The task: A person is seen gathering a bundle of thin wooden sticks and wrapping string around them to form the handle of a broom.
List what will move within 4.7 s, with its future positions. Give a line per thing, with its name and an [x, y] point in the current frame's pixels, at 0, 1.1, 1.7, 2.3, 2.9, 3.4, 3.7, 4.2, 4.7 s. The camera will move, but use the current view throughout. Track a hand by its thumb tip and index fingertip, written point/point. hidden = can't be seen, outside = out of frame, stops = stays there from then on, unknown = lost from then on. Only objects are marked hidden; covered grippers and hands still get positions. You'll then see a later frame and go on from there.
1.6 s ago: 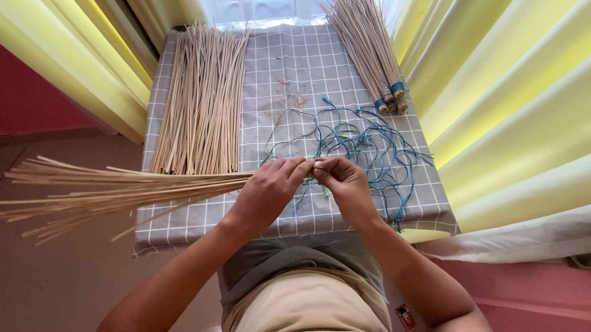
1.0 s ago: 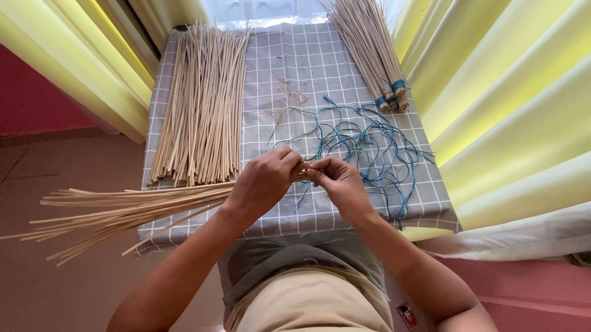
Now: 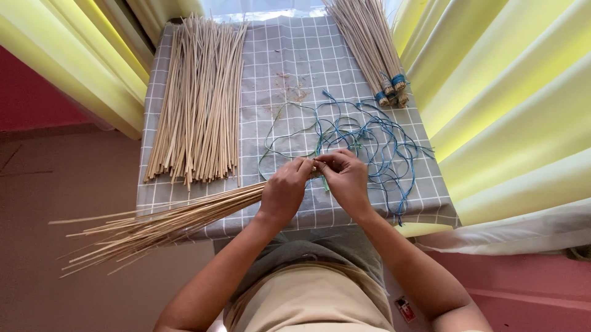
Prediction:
bundle of thin sticks tied with green string: [199, 211] [216, 207] stops
left hand: [306, 171]/[312, 164] [323, 181]/[317, 184] [312, 183]/[310, 174] [320, 179]/[319, 176] [317, 176]/[319, 176] [316, 176]/[316, 177] [315, 170]/[312, 173] [313, 167]/[315, 146] [318, 174]/[311, 177]
right hand: [314, 164]/[315, 158] [321, 165]/[318, 163] [315, 172]/[312, 168] [320, 180]/[324, 172] [327, 170]/[324, 165] [324, 173]/[321, 173] [327, 183]/[321, 175] stops

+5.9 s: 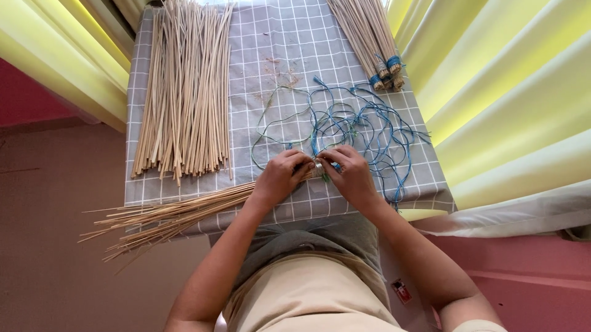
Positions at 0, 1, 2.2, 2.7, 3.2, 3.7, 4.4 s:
bundle of thin sticks tied with green string: [211, 202] [210, 202] [210, 205] [203, 202] [258, 189] [253, 187] [213, 194]
left hand: [309, 166]/[311, 163] [310, 163]/[309, 163] [309, 168]/[312, 168] [311, 162]/[307, 164] [314, 166]/[303, 165] [311, 164]/[303, 160] [261, 198]/[256, 174]
right hand: [319, 159]/[318, 153] [316, 167]/[315, 163] [325, 168]/[322, 164] [316, 174]/[321, 168] [313, 177]/[323, 177] [316, 176]/[322, 177] [336, 170]/[333, 173]

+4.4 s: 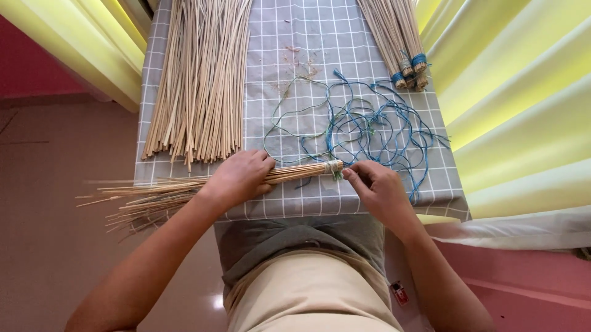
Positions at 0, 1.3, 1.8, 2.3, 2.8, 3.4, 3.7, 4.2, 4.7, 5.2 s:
bundle of thin sticks tied with green string: [222, 184] [367, 5] [358, 5] [356, 7] [358, 8] [358, 18] stops
pair of thin wooden sticks: hidden hidden hidden hidden hidden hidden [235, 86] [232, 70] [271, 99] [277, 89]
left hand: [268, 191]/[265, 167] [284, 147]/[284, 130] [276, 143]/[276, 129] [275, 148]/[275, 135] [273, 147]/[272, 135] [236, 120]/[232, 116] [242, 110]/[227, 107] [238, 99]/[227, 97] [275, 119]/[275, 122] [284, 127]/[283, 121]
right hand: [348, 170]/[344, 173] [364, 28]/[375, 30] [354, 33]/[371, 25] [353, 31]/outside [352, 30]/[384, 4] [344, 12]/outside [296, 149]/[289, 135] [293, 140]/[291, 134] [278, 138]/[275, 135] [284, 143]/[280, 138]

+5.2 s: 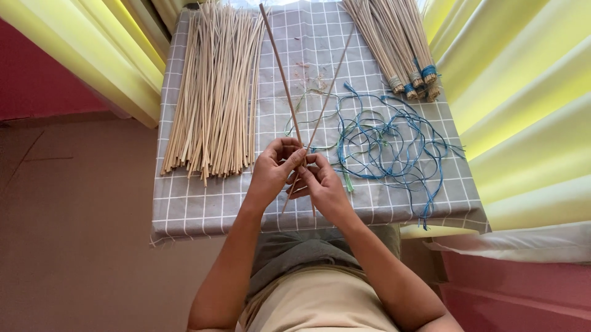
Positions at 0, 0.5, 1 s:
pair of thin wooden sticks: [295, 115] [294, 111] [305, 108]
left hand: [302, 152]/[300, 146] [311, 157]/[308, 148] [251, 134]/[247, 139]
right hand: [302, 167]/[297, 162] [314, 165]/[303, 160] [320, 169]/[308, 164]

